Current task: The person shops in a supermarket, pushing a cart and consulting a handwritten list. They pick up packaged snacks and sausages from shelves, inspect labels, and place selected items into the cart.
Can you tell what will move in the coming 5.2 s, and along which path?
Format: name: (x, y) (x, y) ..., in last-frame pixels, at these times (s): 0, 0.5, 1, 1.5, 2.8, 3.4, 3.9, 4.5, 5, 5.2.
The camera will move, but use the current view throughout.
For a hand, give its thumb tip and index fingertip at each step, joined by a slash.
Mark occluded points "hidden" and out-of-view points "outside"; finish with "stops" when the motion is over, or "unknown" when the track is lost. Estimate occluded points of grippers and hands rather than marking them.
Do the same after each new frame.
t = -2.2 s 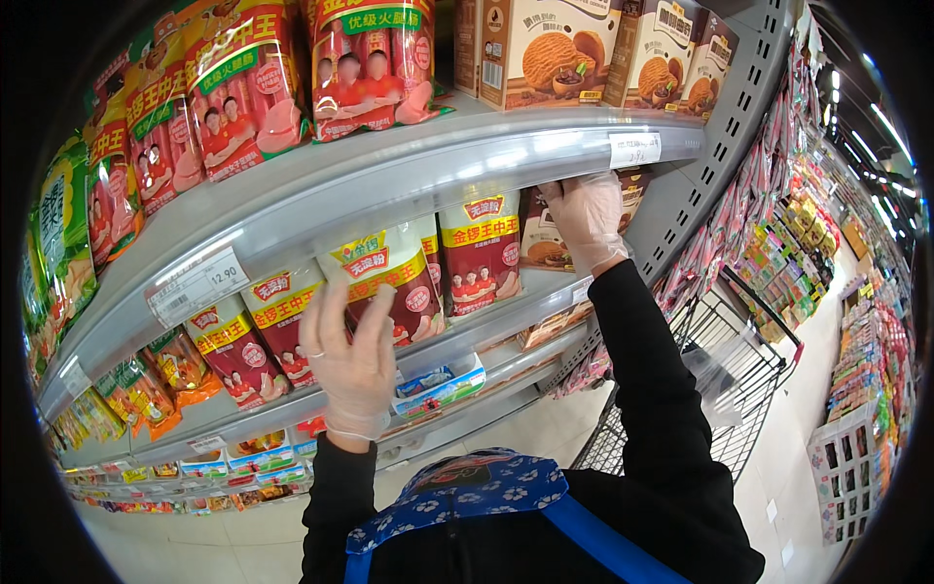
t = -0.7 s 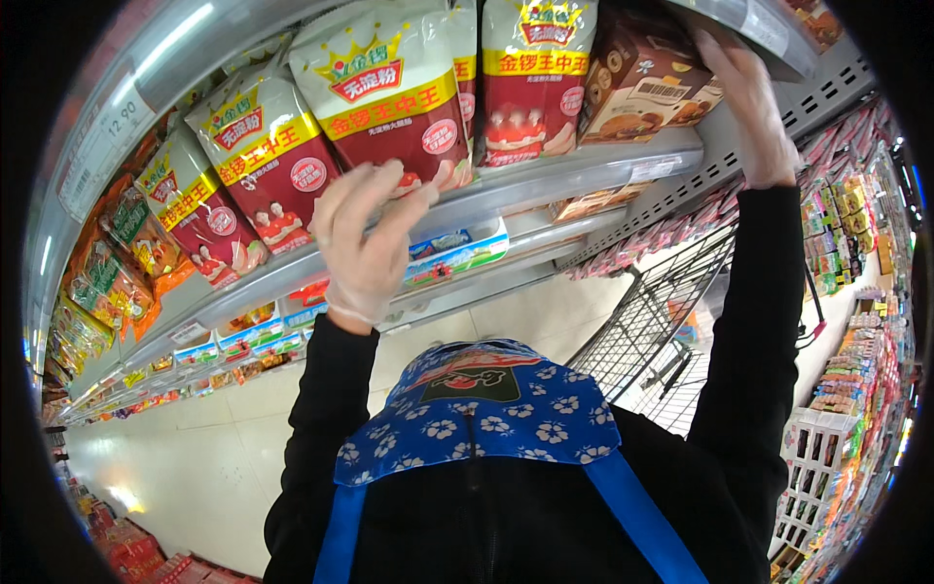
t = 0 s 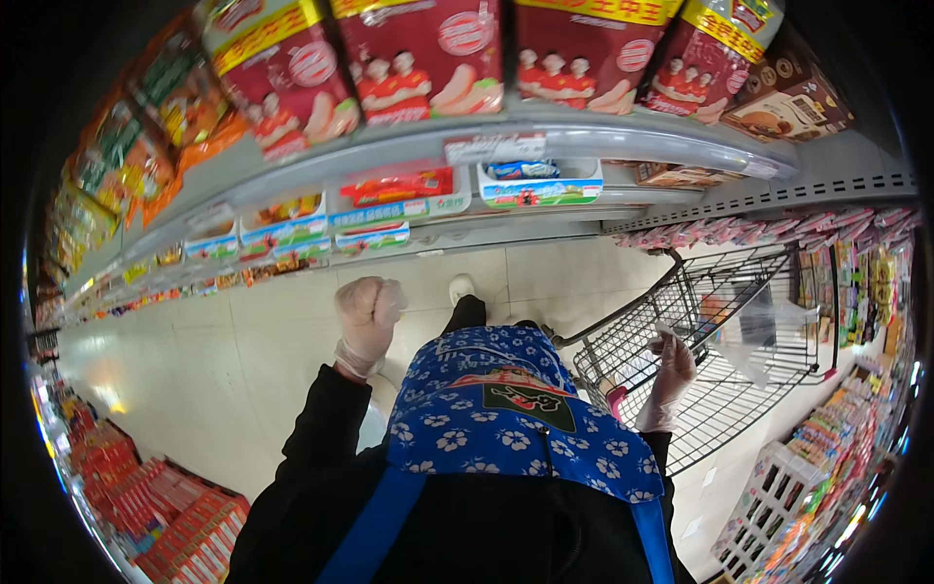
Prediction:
round light-blue cushioned stool: (374, 418) (374, 418) (374, 418) (374, 418) (402, 408) (775, 474) (742, 401) (734, 370) stops
wire shopping cart with pink corners: (708, 350) (708, 350) (708, 350) (708, 350) (708, 350) (708, 350) (683, 336) (654, 352) (656, 368) (655, 371)
left hand: (390, 288)/(390, 303) (360, 461)/(381, 466) (403, 451)/(413, 446) (393, 429)/(410, 425) (353, 442)/(356, 462) (774, 511)/(754, 509) (771, 369)/(764, 375) (635, 350)/(630, 355) (606, 366)/(599, 352) (608, 369)/(600, 353)
right hand: (668, 340)/(664, 332) (618, 369)/(611, 361) (573, 438)/(565, 435) (509, 453)/(506, 451) (516, 448)/(499, 431) (725, 521)/(723, 473) (668, 478)/(683, 473) (644, 465)/(655, 458) stops

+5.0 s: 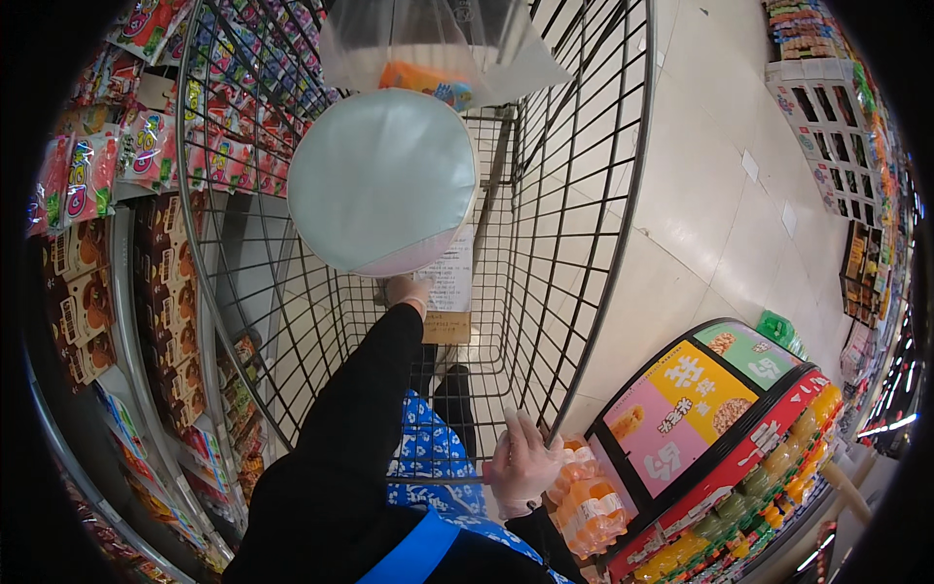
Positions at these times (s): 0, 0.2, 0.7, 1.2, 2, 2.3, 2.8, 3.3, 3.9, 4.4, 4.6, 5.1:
wire shopping cart with pink corners: (430, 248) (431, 256) (437, 253) (440, 194) (453, 81) (488, 77) (510, 104) (533, 142) outside stops
handwritten list on cardboard: (448, 285) (448, 285) (452, 289) (451, 361) (305, 549) outside outside outside outside outside outside outside
left hand: (430, 278)/(410, 274) (431, 280)/(410, 276) (439, 285)/(445, 287) (437, 345)/(449, 325) (296, 490)/(291, 447) (321, 556)/(298, 506) outside/(305, 551) outside/(322, 558) outside/(397, 568) outside/(306, 570) outside/(353, 557) outside/(405, 557)
right hand: (511, 436)/(510, 415) (511, 438)/(512, 414) (513, 435)/(513, 414) (525, 409)/(526, 395) (575, 310)/(576, 306) (595, 299)/(592, 291) (610, 303)/(607, 294) (638, 327)/(638, 317) outside (567, 581)/(517, 544) (557, 577)/(514, 534) (557, 515)/(494, 427)

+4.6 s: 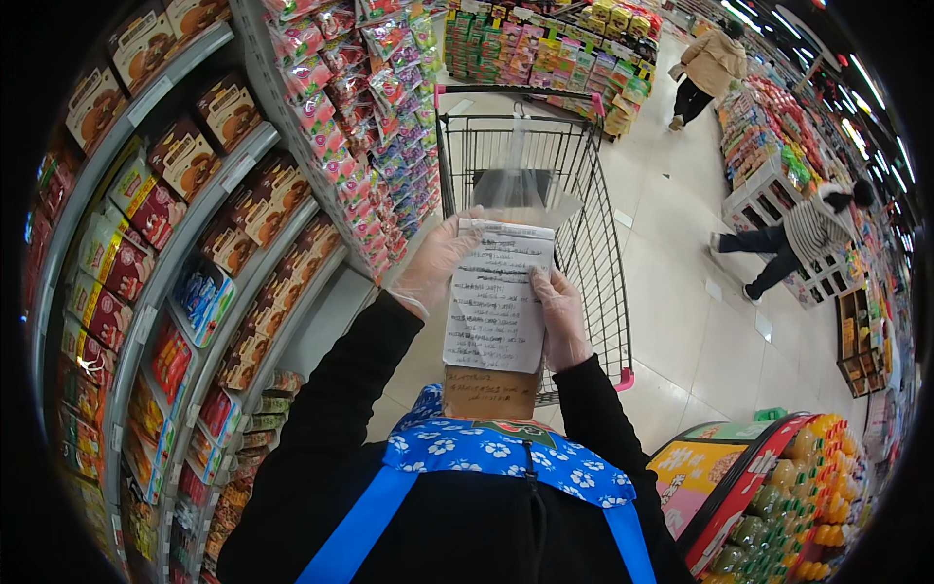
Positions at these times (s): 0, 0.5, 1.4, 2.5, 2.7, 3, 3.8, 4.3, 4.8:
handwritten list on cardboard: (498, 315) (484, 312) (425, 349) (170, 478) (158, 526) (167, 544) (224, 451) (276, 172) (428, 443)
left hand: (480, 227)/(489, 213) (461, 302)/(477, 289) (423, 361)/(425, 339) (176, 491)/(165, 476) (175, 518)/(170, 514) (174, 551)/(166, 547) (413, 577)/(387, 580) (639, 553)/(618, 546) outside
right hand: (537, 267)/(521, 262) (540, 298)/(513, 290) (484, 373)/(490, 371) outside outside outside (218, 439)/(202, 414) (296, 138)/(304, 148) (431, 446)/(410, 398)

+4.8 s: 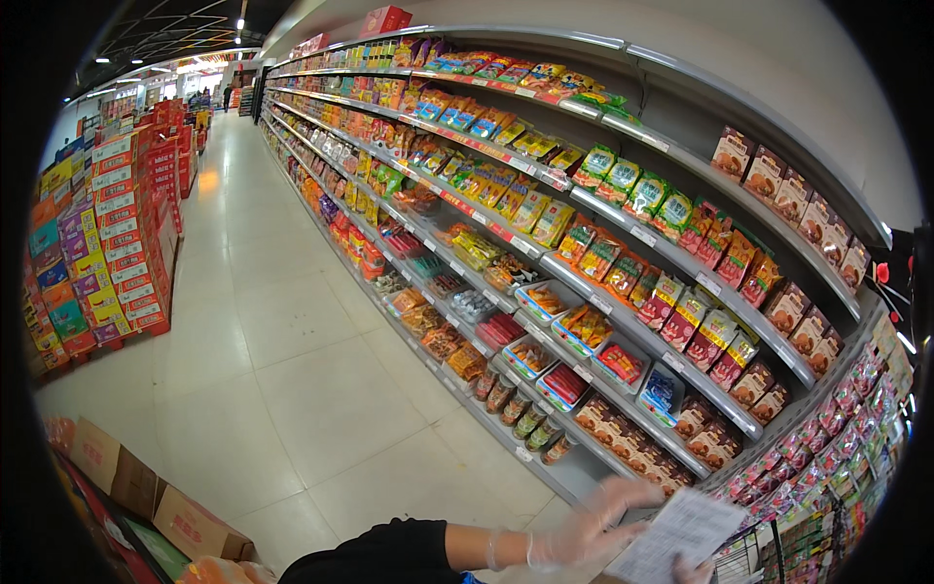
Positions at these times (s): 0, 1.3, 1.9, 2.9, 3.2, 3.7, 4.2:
wire shopping cart with pink corners: (766, 555) hidden hidden outside outside outside hidden
handwritten list on cardboard: (674, 543) (457, 506) (488, 534) (623, 555) (653, 560) (637, 577) outside
left hand: (645, 545)/(661, 511) (440, 489)/(455, 492) (473, 530)/(483, 521) (619, 543)/(621, 540) (653, 550)/(654, 550) (657, 570)/(655, 568) outside
right hand: (691, 540)/(702, 530) (529, 538)/(552, 520) (557, 570)/(583, 553) outside outside outside unknown

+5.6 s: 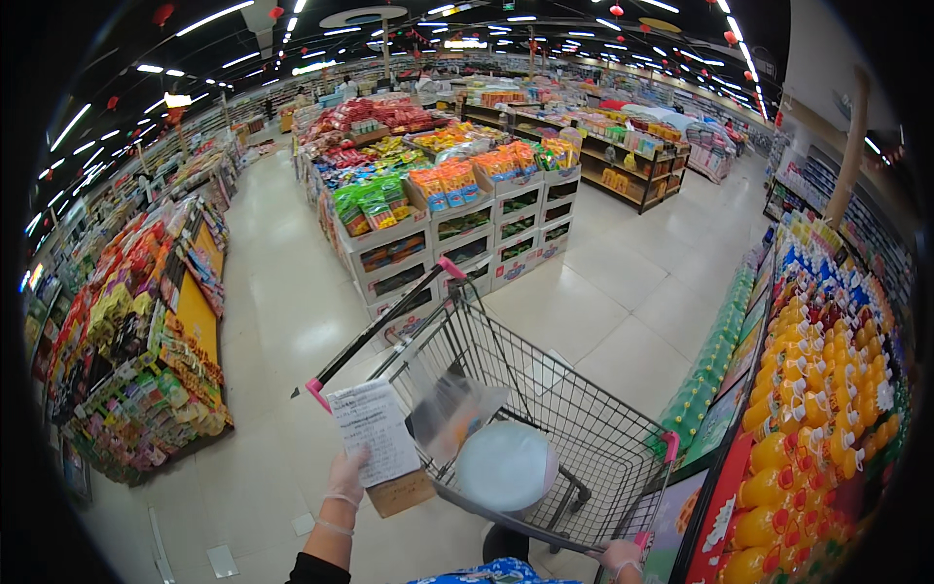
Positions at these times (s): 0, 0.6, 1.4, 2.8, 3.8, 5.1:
wire shopping cart with pink corners: (504, 423) (566, 287) (606, 215) (631, 176) (614, 137) (570, 114)
handwritten list on cardboard: (378, 444) (470, 334) (567, 200) (594, 166) (599, 154) (560, 143)
left hand: (365, 444)/(367, 438) (459, 328)/(459, 327) (560, 198)/(560, 201) (591, 163)/(590, 166) (595, 151)/(595, 154) (559, 141)/(557, 145)
right hand: (587, 556)/(598, 549) (611, 429)/(624, 436) (642, 314)/(649, 321) (645, 241)/(651, 245) (619, 199)/(624, 203) (572, 171)/(573, 173)

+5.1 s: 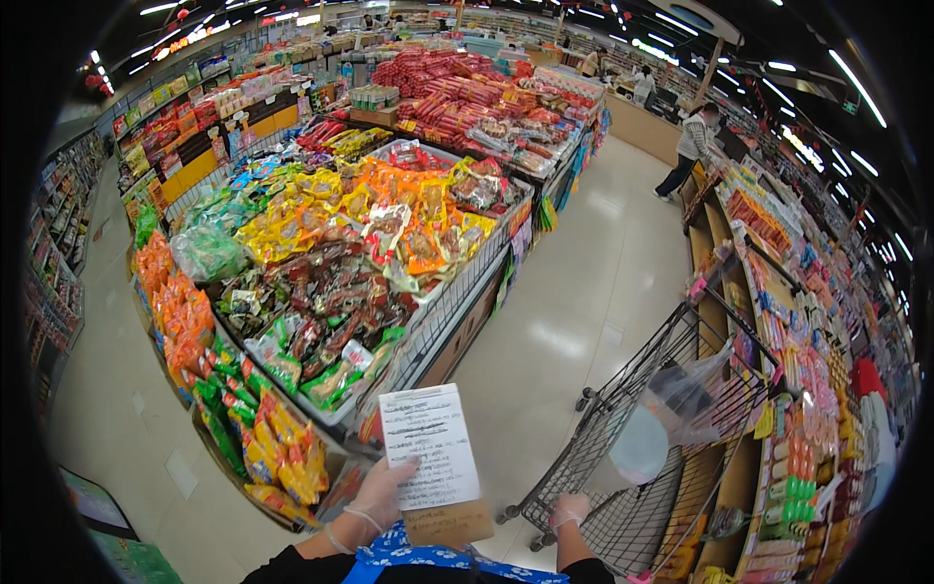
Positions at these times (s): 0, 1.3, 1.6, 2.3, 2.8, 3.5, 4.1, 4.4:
wire shopping cart with pink corners: (664, 438) (665, 226) (646, 198) (580, 104) stops
handwritten list on cardboard: (432, 461) (496, 237) (477, 214) (476, 203) (471, 212) (483, 188) stops
clear vacuum pack of brown sausage: (493, 134) (493, 134) (493, 134) (493, 134) (493, 134) (493, 134) (518, 138) (536, 161)
left hand: (415, 460)/(420, 453) (497, 220)/(493, 221) (476, 198)/(471, 198) (479, 192)/(469, 191) (474, 200)/(465, 202) (510, 189)/(508, 188) (520, 160)/(512, 172) (528, 170)/(518, 177)
right hand: (560, 493)/(557, 499) (620, 348)/(620, 358) (630, 329)/(638, 339) (604, 210)/(601, 207) (521, 163)/(515, 170) (498, 158)/(499, 163) (537, 161)/(537, 162) (556, 190)/(556, 191)

